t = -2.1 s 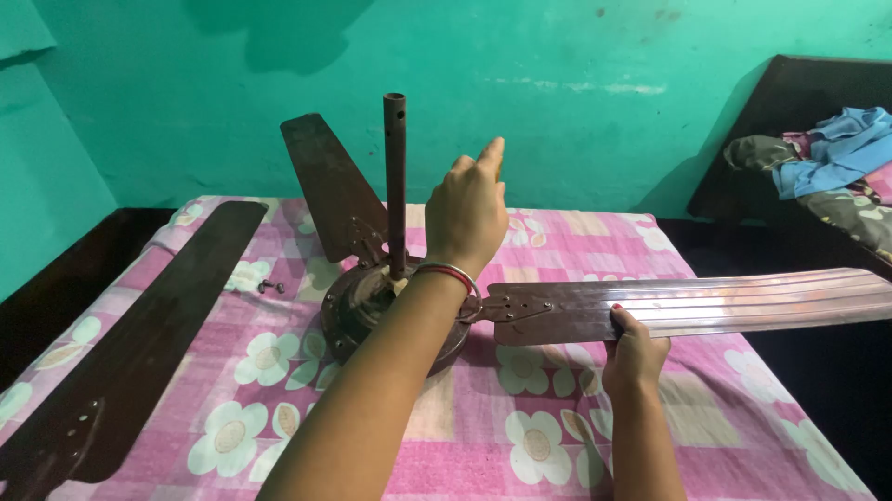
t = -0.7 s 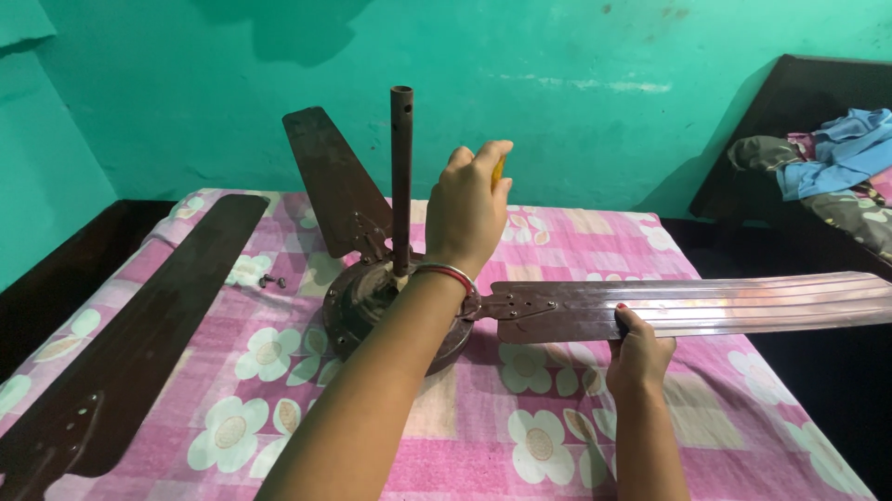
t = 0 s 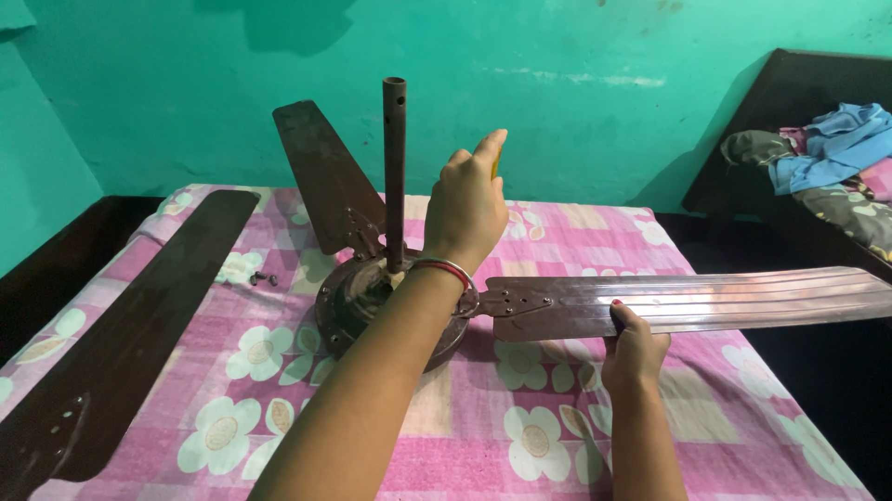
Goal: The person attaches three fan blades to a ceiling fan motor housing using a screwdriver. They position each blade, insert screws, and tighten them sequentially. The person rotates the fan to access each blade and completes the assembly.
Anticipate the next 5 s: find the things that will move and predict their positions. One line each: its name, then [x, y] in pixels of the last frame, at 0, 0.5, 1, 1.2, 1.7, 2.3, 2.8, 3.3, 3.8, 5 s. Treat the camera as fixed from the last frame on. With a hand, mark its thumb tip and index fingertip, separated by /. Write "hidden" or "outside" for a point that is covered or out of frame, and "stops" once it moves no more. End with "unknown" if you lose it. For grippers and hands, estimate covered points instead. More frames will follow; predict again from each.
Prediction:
yellow-handled screwdriver: [495, 167] [496, 172] [483, 191] [479, 239] [470, 392] [474, 420] stops
glossy brown fan blade: [694, 303] [690, 307] [693, 310] [693, 308] [683, 311] [685, 301] [669, 304] [675, 312] [618, 316] [618, 316]
left hand: [498, 180]/[500, 125] [497, 188]/[503, 132] [491, 206]/[492, 149] [490, 248]/[489, 202] [444, 400]/[424, 373] [473, 341]/[467, 294] [469, 335]/[462, 298] [474, 338]/[462, 308] [278, 288]/[262, 270] [232, 305]/[222, 297]
right hand: [619, 303]/[630, 294] [621, 304]/[627, 298] [600, 299]/[590, 299] [583, 299]/[572, 303] [573, 305]/[565, 307] [564, 312]/[559, 316] [562, 318]/[557, 320] [605, 316]/[663, 321] [436, 305]/[453, 253] [276, 291]/[276, 281]

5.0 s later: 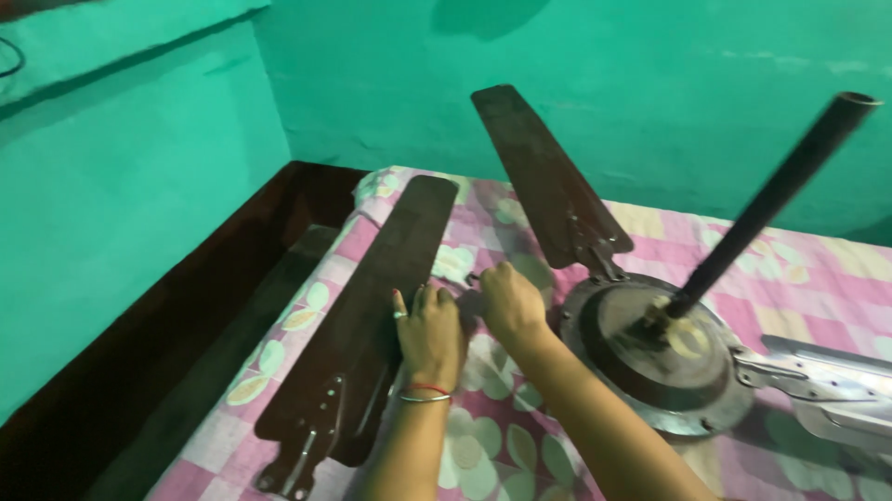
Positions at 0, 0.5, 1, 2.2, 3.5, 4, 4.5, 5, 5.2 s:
yellow-handled screwdriver: [692, 494] [692, 494] [685, 482] [712, 287] [775, 237] [793, 246] [803, 237] [783, 226] [786, 241]
glossy brown fan blade: [833, 390] [833, 390] outside outside outside outside outside outside outside
small dark screw: [484, 280] hidden hidden [745, 366] hidden hidden hidden hidden hidden
left hand: [455, 310]/[445, 299] [615, 404]/[567, 413] outside/[656, 500] [852, 309]/[825, 266] outside outside outside outside outside
right hand: [489, 299]/[488, 288] [666, 404]/[649, 376] [830, 421]/[831, 402] [760, 389]/[748, 381] [744, 381]/[748, 367] stops

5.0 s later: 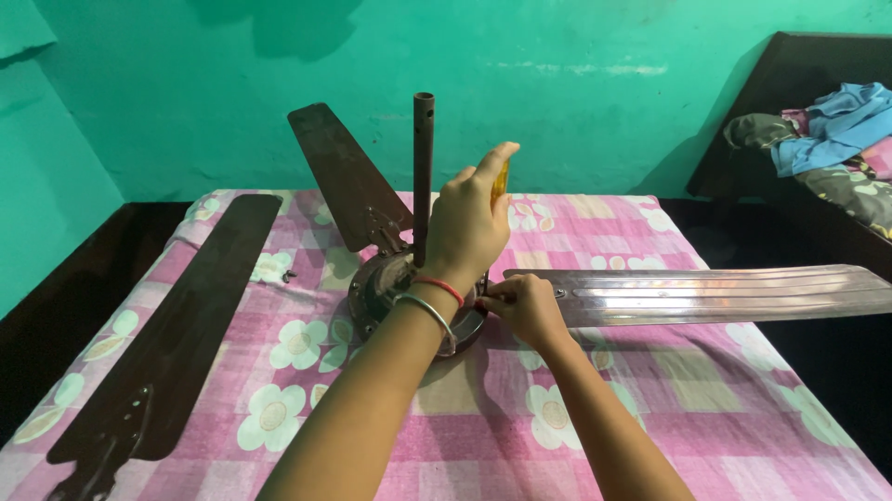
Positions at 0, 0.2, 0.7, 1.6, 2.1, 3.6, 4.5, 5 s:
yellow-handled screwdriver: [499, 184] [508, 195] [510, 191] [527, 191] [523, 188] [513, 186] stops
left hand: [508, 191]/[516, 136] [513, 203]/[518, 150] [518, 203]/[518, 149] [529, 202]/[538, 145] [529, 195]/[538, 140] [525, 197]/[521, 147] [519, 202]/[520, 146] [515, 201]/[519, 144]

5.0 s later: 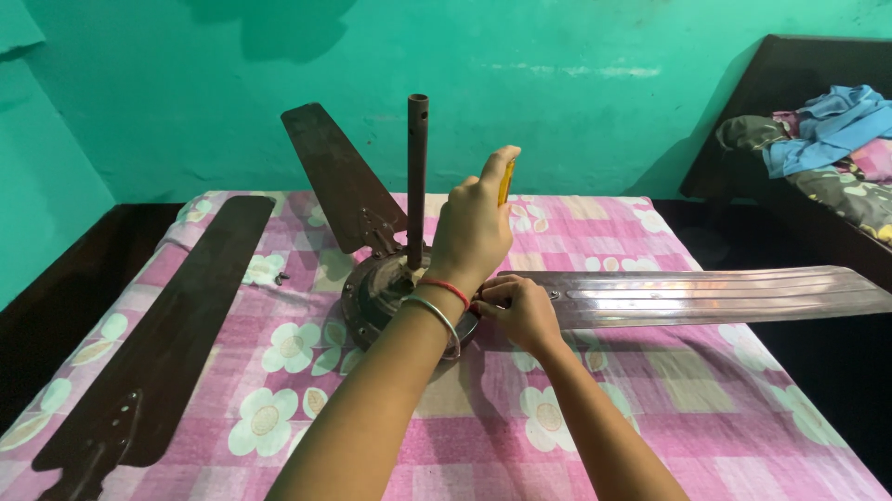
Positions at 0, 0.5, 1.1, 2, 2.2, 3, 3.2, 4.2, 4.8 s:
left hand: [508, 201]/[512, 144] [500, 198]/[508, 146] [495, 195]/[496, 133] [509, 197]/[516, 138] [512, 194]/[504, 142] stops
right hand: [475, 305]/[480, 293] [476, 309]/[475, 296] [579, 301]/[579, 307] [557, 305]/[550, 307] [555, 307]/[557, 305] [553, 307]/[557, 304] [553, 307]/[556, 303] [553, 306]/[553, 311] [552, 306]/[550, 308]

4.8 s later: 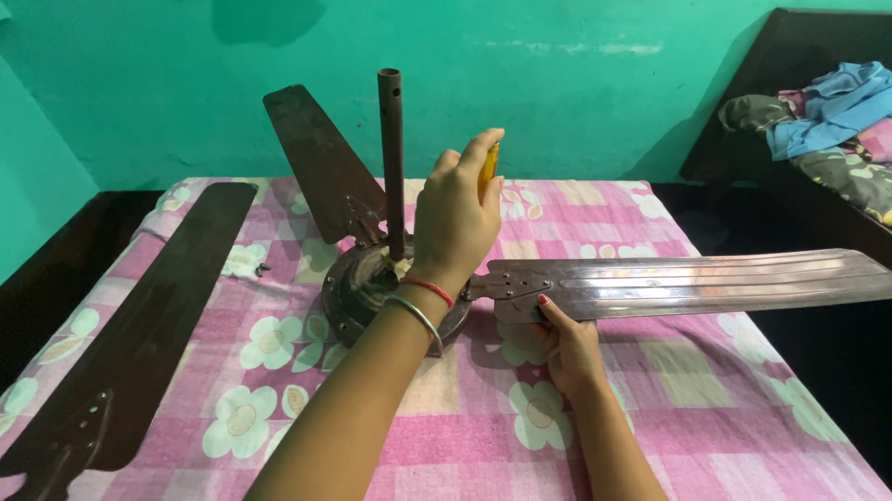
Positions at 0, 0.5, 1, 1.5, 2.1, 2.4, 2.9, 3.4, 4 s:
left hand: [498, 180]/[493, 126] [491, 174]/[489, 119] [515, 190]/[506, 132] [515, 187]/[505, 136] [496, 175]/[492, 122] [499, 185]/[489, 135] [512, 190]/[511, 139] [502, 184]/[506, 130] [497, 191]/[497, 133]

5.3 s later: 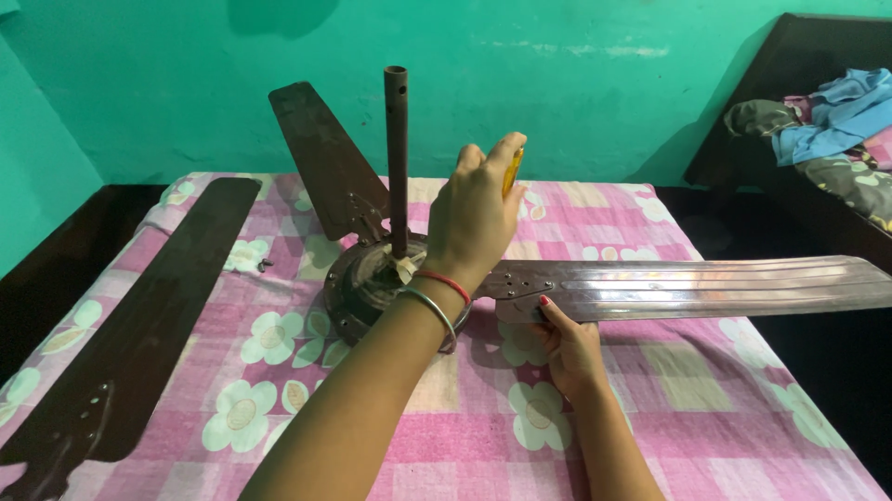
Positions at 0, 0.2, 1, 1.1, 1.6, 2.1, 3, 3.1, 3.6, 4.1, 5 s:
yellow-handled screwdriver: [510, 177] [510, 170] [501, 180] [502, 179] [489, 181] [472, 193] [487, 187] [490, 184] [472, 208] [514, 363] [472, 385]
ceiling fan motor with downrod: [381, 287] [381, 287] [381, 287] [381, 287] [381, 287] [381, 287] [381, 287] [381, 287] [381, 287] [381, 287] [401, 286]
left hand: [518, 188]/[518, 135] [513, 181]/[519, 125] [507, 193]/[507, 132] [508, 192]/[509, 130] [492, 194]/[491, 124] [487, 205]/[475, 128] [492, 203]/[498, 128] [492, 199]/[500, 125] [491, 214]/[466, 146] [506, 377]/[507, 361] [426, 294]/[377, 221]
right hand: [547, 302]/[545, 304] [547, 301]/[544, 305] [545, 302]/[544, 303] [547, 303]/[548, 298] [545, 300]/[544, 300] [545, 302]/[541, 303] [546, 301]/[544, 302] [547, 302]/[543, 304] [551, 300]/[543, 300] [575, 286]/[542, 288] [534, 302]/[523, 306]

